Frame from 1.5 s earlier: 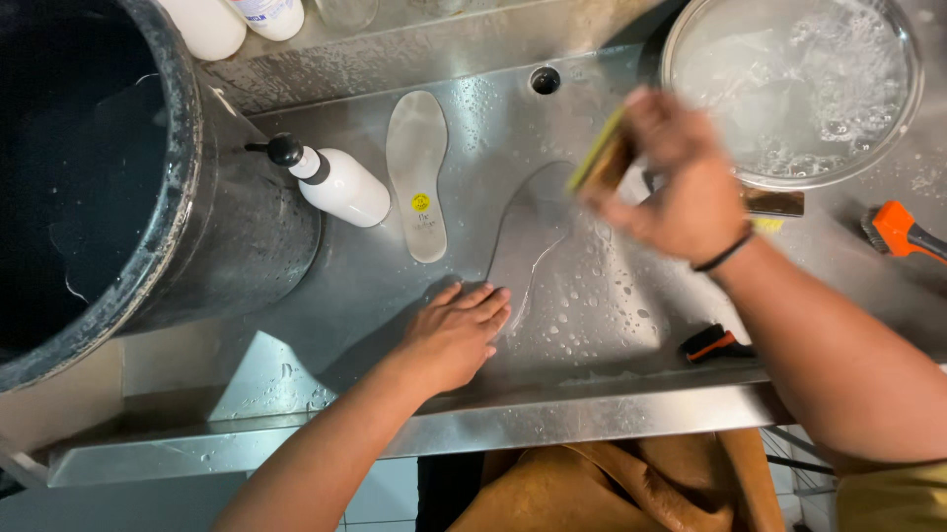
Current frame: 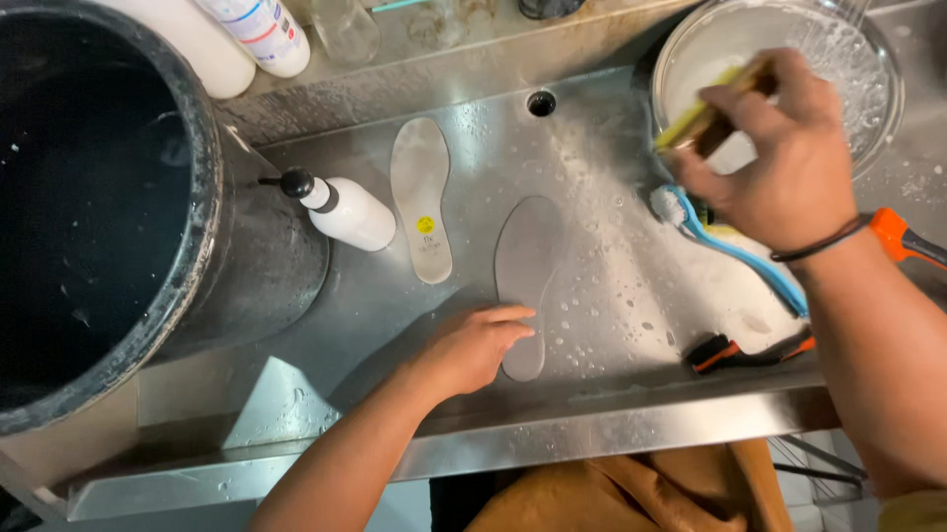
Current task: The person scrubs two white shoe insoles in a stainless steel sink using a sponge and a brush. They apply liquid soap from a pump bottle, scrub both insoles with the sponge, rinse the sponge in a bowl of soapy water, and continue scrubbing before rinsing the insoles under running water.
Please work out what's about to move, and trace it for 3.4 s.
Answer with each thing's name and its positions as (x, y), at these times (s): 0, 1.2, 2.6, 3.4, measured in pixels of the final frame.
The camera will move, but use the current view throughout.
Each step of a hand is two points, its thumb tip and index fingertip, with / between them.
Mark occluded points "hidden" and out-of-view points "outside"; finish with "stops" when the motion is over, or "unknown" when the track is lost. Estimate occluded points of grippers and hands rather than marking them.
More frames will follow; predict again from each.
white insole with grey underside and yellow sticker: (525, 285) (551, 266) (657, 168) (808, 103)
white insole with yellow sticker: (422, 199) (422, 199) (464, 217) (537, 252)
wooden scrub brush with yellow bristles: (715, 112) (558, 339) (649, 265) (641, 264)
left hand: (500, 341)/(529, 337) (523, 265)/(535, 226) (516, 299)/(501, 266) (545, 295)/(542, 250)
right hand: (675, 151)/(702, 94) (575, 385)/(550, 322) (708, 209)/(684, 158) (633, 292)/(642, 241)

